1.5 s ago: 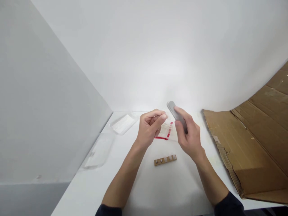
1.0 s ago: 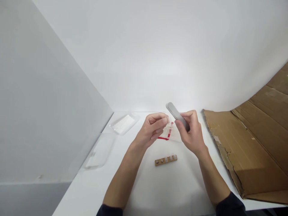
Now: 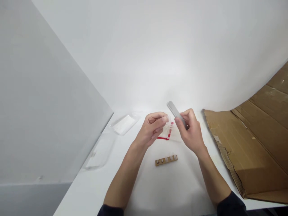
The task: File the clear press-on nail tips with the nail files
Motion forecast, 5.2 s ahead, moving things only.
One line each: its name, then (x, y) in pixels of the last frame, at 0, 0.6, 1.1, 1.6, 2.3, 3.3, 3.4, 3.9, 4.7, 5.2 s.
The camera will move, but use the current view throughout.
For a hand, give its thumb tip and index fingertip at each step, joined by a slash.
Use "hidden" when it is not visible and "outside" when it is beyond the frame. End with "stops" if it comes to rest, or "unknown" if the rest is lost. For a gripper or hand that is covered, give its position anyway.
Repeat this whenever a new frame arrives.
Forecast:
grey nail buffer file: (178, 116) (180, 132) (182, 131) (176, 127) (176, 130) (176, 119) stops
left hand: (170, 118)/(166, 125) (169, 118)/(171, 122) (168, 119)/(171, 122) (168, 118)/(171, 120) (167, 118)/(169, 120) (166, 115)/(167, 119) (166, 115)/(167, 119) (167, 114)/(167, 119) stops
right hand: (177, 121)/(182, 124) (176, 119)/(177, 117) (181, 117)/(180, 118) (177, 120)/(176, 119) (175, 122)/(175, 120) (174, 123)/(175, 118) (174, 124)/(176, 119) (173, 125)/(175, 119) stops

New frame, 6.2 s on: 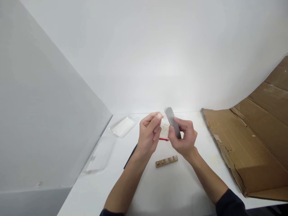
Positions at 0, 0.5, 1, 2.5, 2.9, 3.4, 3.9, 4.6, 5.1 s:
grey nail buffer file: (174, 124) (175, 124) (172, 124) (173, 120) (177, 118) (174, 120) (173, 120) (178, 122) (174, 120)
left hand: (164, 113)/(162, 122) (160, 114)/(162, 119) (164, 116)/(165, 119) (164, 114)/(165, 119) (165, 113)/(165, 119) (164, 113)/(164, 119) (165, 113)/(164, 120) (166, 118)/(163, 126) (165, 120)/(160, 127)

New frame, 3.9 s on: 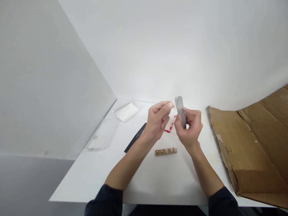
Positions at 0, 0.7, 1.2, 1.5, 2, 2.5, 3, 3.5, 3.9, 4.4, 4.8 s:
grey nail buffer file: (181, 113) (187, 115) (185, 112) (185, 114) (185, 111) (184, 110) (182, 110) (184, 110) (186, 110) (182, 111) (179, 113)
left hand: (176, 103)/(173, 111) (177, 109)/(171, 116) (176, 110)/(167, 117) (176, 110)/(168, 116) (175, 108)/(167, 116) (177, 106)/(174, 113) (178, 107)/(175, 112) (175, 106)/(173, 111) (174, 107)/(169, 114) (172, 106)/(172, 110) (172, 104)/(172, 108)
right hand: (178, 117)/(182, 112) (183, 117)/(185, 111) (183, 118)/(181, 108) (182, 119)/(181, 109) (184, 116)/(182, 107) (184, 114)/(181, 108) (183, 114)/(179, 110) (183, 114)/(180, 111) (187, 114)/(184, 110) (182, 115)/(180, 110) (181, 114)/(179, 109)

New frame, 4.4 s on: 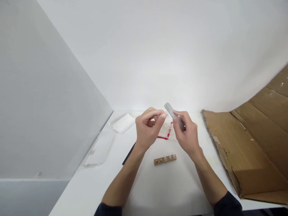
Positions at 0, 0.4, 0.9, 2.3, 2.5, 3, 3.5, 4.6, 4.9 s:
grey nail buffer file: (175, 118) (172, 120) (172, 119) (177, 116) (174, 116) (175, 116) (175, 118) (184, 125) (190, 120)
clear press-on nail tip: (166, 114) (164, 113) (164, 112) (164, 112) (165, 112) (162, 112) (164, 115) (176, 130) (174, 119)
left hand: (165, 114)/(166, 118) (164, 113)/(166, 116) (165, 112)/(165, 117) (165, 110)/(164, 115) (165, 111)/(165, 115) (166, 111)/(164, 117) (166, 116)/(159, 122) (178, 133)/(172, 137) (175, 119)/(174, 122)
right hand: (175, 121)/(172, 117) (174, 121)/(172, 116) (174, 121)/(171, 116) (175, 120)/(173, 115) (174, 119)/(172, 115) (175, 120)/(173, 116) (175, 124)/(171, 118) (175, 129)/(179, 134) (181, 114)/(184, 123)

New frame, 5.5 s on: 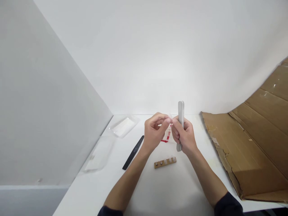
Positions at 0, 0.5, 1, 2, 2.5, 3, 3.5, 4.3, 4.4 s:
grey nail buffer file: (180, 125) (173, 123) (174, 121) (173, 120) (174, 121) (173, 122) (174, 121) (178, 120) (174, 120)
clear press-on nail tip: (171, 119) (167, 124) (167, 120) stops
left hand: (171, 118)/(169, 122) (168, 123)/(165, 129) (169, 119)/(165, 126) stops
right hand: (174, 118)/(174, 126) (176, 125)/(169, 115) (176, 124)/(169, 114) (173, 125)/(167, 116) (174, 126)/(169, 117) (173, 127)/(167, 117) (173, 124)/(169, 115) stops

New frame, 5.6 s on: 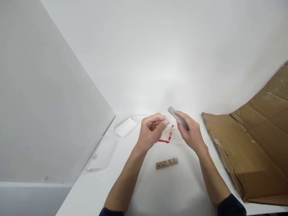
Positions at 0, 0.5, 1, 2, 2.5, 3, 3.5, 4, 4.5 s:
grey nail buffer file: (179, 118) (177, 118) (183, 137) (171, 159) (169, 160) stops
clear press-on nail tip: (168, 122) (165, 121) (174, 141) (159, 145) (162, 147) (163, 153) hidden hidden hidden
left hand: (168, 120)/(167, 126) (167, 121)/(165, 127) (174, 141)/(171, 145) (159, 144)/(161, 149) (160, 147)/(162, 152) (163, 155)/(163, 159) (162, 164)/(165, 162) (161, 166)/(165, 164) (163, 166)/(165, 164)
right hand: (179, 124)/(174, 115) (178, 123)/(173, 115) (173, 146)/(172, 139) (168, 164)/(167, 160) (167, 165)/(166, 161) stops

